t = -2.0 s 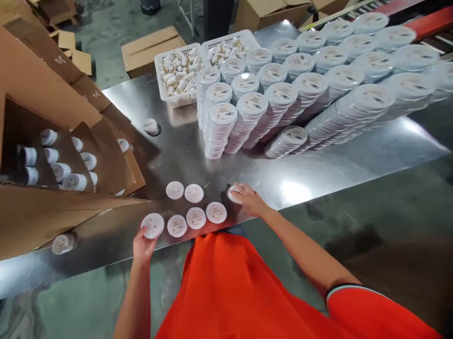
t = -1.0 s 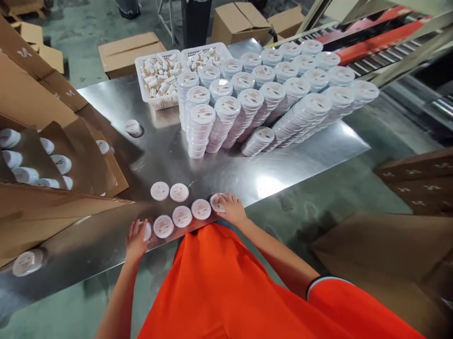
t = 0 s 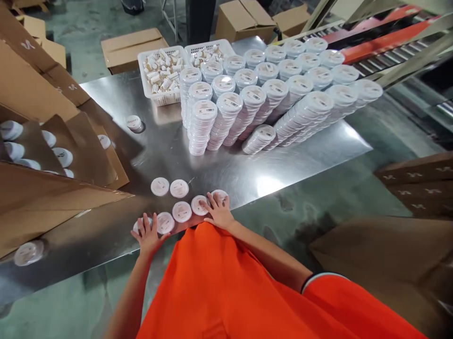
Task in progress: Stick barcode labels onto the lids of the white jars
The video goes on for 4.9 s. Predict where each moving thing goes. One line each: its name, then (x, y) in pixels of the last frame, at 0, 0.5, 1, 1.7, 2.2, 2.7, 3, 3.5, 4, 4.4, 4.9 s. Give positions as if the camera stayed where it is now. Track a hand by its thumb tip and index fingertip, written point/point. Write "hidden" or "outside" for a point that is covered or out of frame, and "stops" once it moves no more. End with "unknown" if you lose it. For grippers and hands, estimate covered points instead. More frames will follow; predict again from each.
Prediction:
barcode label strip: hidden hidden hidden (130, 256) (131, 256) (153, 257) (216, 232) (216, 223) (223, 221) (224, 224) hidden
left hand: (167, 230)/(154, 215) (139, 243)/(123, 234) (129, 255)/(129, 253) (126, 255)/(127, 257) (128, 251)/(125, 258) (145, 268)/(144, 267) (214, 240)/(211, 240) (217, 225)/(210, 221) (224, 221)/(221, 227) (223, 219)/(221, 227) (223, 222)/(226, 224)
right hand: (205, 218)/(201, 201) (210, 216)/(206, 200) (219, 210)/(219, 195) (222, 210)/(222, 201) (223, 206)/(221, 198) (223, 202)/(221, 192) (229, 224)/(218, 213) (220, 224)/(223, 226) (225, 221)/(227, 224) (232, 200)/(231, 205) (226, 201)/(226, 204)

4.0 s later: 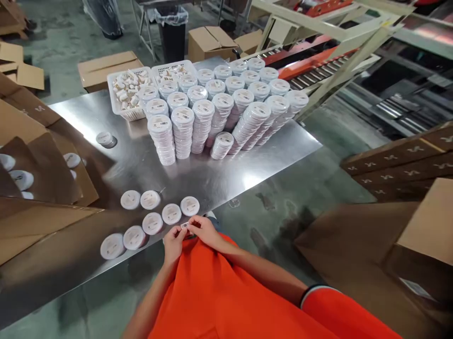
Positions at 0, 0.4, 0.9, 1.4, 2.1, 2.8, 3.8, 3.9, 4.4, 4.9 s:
barcode label strip: (186, 227) (191, 230) hidden hidden (183, 219) (179, 232) hidden hidden hidden (167, 230)
left hand: (186, 227)/(186, 234) (190, 225)/(189, 233) (193, 228)/(197, 229) (194, 227)/(197, 227) (183, 221)/(185, 228) (177, 229)/(177, 235) (178, 233)/(177, 238) (177, 233)/(177, 237) (177, 233)/(179, 235) (160, 227)/(165, 231)
right hand: (186, 226)/(190, 229) (200, 205)/(200, 210) (197, 206)/(196, 209) (192, 207)/(196, 203) (185, 222)/(185, 216) (178, 228)/(181, 230) (178, 211)/(178, 212) (178, 211)/(178, 212) (174, 211)/(181, 208) (163, 228)/(163, 224)

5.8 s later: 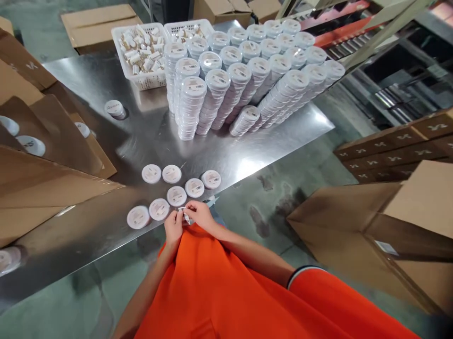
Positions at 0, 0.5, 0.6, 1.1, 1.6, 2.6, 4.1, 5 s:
barcode label strip: (185, 216) hidden hidden hidden (179, 212) (168, 231) (166, 227) (152, 231)
left hand: (182, 209)/(180, 220) (183, 215)/(186, 218) (183, 215)/(186, 217) (182, 215)/(185, 217) (174, 209)/(179, 212) (159, 223)/(158, 238) (161, 223)/(165, 223) (149, 230)/(149, 240)
right hand: (184, 210)/(185, 213) (183, 194)/(183, 195) (182, 195)/(183, 195) (180, 193)/(187, 190) (179, 201)/(178, 199) (167, 214)/(167, 216) (163, 202)/(162, 201) (151, 227)/(153, 228)

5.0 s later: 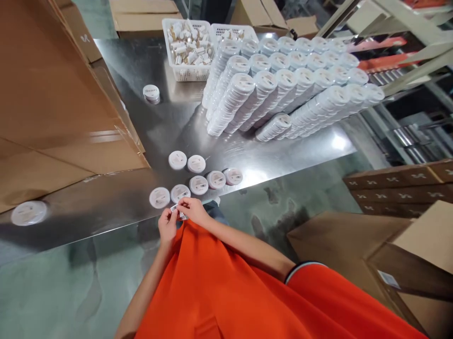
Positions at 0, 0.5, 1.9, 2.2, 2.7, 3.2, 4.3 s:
white round jar: (180, 194) (180, 194) (180, 194) (180, 194) (180, 194) (180, 194) (156, 194)
white round jar: (216, 180) (216, 180) (216, 180) (216, 180) (216, 180) (215, 181) (202, 184)
white round jar: (233, 176) (233, 176) (233, 176) (233, 176) (232, 174) (217, 177) (204, 182)
barcode label strip: (178, 211) (171, 218) (171, 215) (177, 213) (180, 214) (182, 218) hidden
left hand: (177, 208)/(174, 219) (168, 213)/(169, 220) (166, 211)/(168, 217) (170, 209)/(172, 214) (172, 209)/(172, 218) (175, 213)/(173, 223) unknown
right hand: (177, 207)/(178, 209) (169, 196)/(169, 197) (169, 190)/(169, 190) (206, 188)/(205, 184) (232, 187)/(231, 174) (217, 188)/(215, 174) (162, 205)/(157, 190)

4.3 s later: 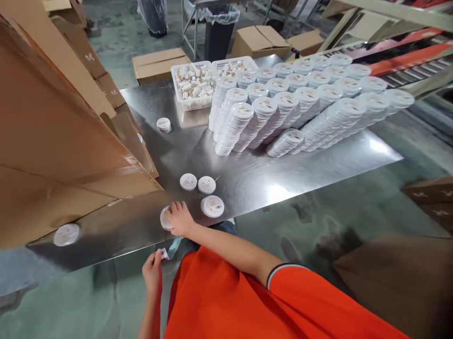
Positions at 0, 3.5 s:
white round jar: (168, 219) (203, 204)
white round jar: (168, 217) (205, 203)
right hand: (173, 229)/(169, 213) (205, 211)/(216, 196)

